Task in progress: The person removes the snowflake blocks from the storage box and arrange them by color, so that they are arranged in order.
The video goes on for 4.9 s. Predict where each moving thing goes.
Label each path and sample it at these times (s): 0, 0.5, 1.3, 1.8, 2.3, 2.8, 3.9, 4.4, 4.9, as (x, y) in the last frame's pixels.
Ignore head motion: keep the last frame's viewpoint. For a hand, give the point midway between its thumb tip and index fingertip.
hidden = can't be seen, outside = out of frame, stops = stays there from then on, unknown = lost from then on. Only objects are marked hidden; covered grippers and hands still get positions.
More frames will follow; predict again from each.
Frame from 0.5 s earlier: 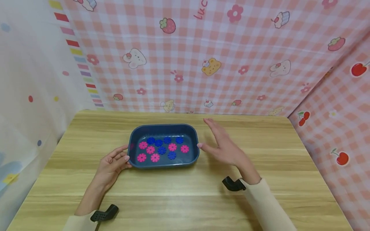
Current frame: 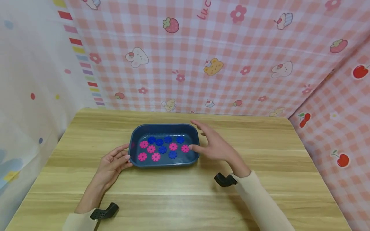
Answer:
blue snowflake block: (172, 155) (172, 155) (172, 155) (173, 156) (172, 155) (172, 142) (206, 129) (215, 133) (215, 137)
right hand: (189, 132) (178, 136) (171, 151) (174, 154) (173, 151) (174, 140) (206, 127) (215, 132) (215, 136)

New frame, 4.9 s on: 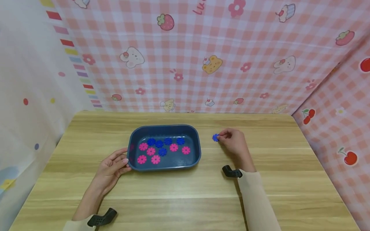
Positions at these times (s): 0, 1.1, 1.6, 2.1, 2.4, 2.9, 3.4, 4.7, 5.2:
right hand: (216, 136) (214, 131) (204, 129) (189, 131) (184, 133) (180, 136) (179, 140) (179, 144) (179, 141)

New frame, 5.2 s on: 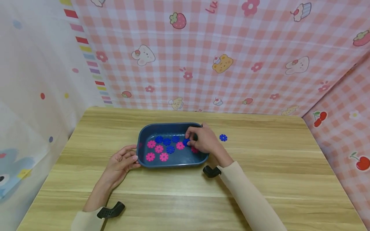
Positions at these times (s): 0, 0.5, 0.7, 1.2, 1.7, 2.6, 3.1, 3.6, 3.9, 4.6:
blue snowflake block: (186, 142) (186, 136) (188, 134) (194, 130) (210, 128) (232, 132) (234, 137) stops
right hand: (186, 140) (187, 134) (189, 133) (196, 129) (211, 126) (232, 131) (234, 136) (233, 136) (235, 133) (231, 130)

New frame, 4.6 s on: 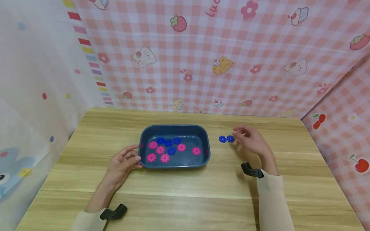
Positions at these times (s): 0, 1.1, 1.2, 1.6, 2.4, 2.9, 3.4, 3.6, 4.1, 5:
blue snowflake block: (172, 151) (172, 151) (172, 151) (172, 151) (172, 151) (171, 150) (172, 149) (174, 147) (177, 146) (202, 139)
right hand: (230, 131) (202, 130) (198, 130) (187, 133) (173, 146) (171, 149) (174, 147) (176, 146) (179, 144) (202, 137)

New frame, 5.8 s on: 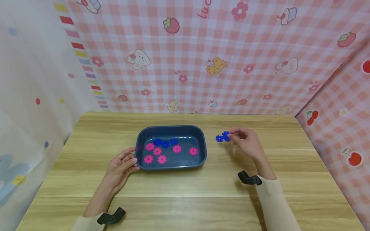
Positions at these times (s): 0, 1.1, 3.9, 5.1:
blue snowflake block: (225, 135) (236, 139) stops
right hand: (225, 133) (236, 138) (188, 130) (173, 139)

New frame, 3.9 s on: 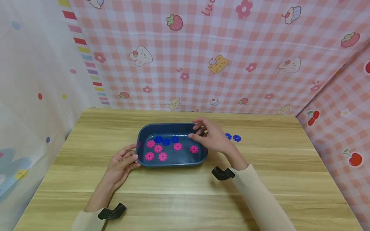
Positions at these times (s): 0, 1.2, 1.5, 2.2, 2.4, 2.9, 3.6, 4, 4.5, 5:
blue snowflake block: (175, 139) (175, 139) (175, 139) (174, 141) (174, 141) (175, 139) (182, 137) (190, 136) (208, 131) (226, 128)
right hand: (190, 129) (174, 137) (174, 138) (175, 140) (175, 141) (177, 138) (183, 136) (191, 135) (209, 131) (226, 129)

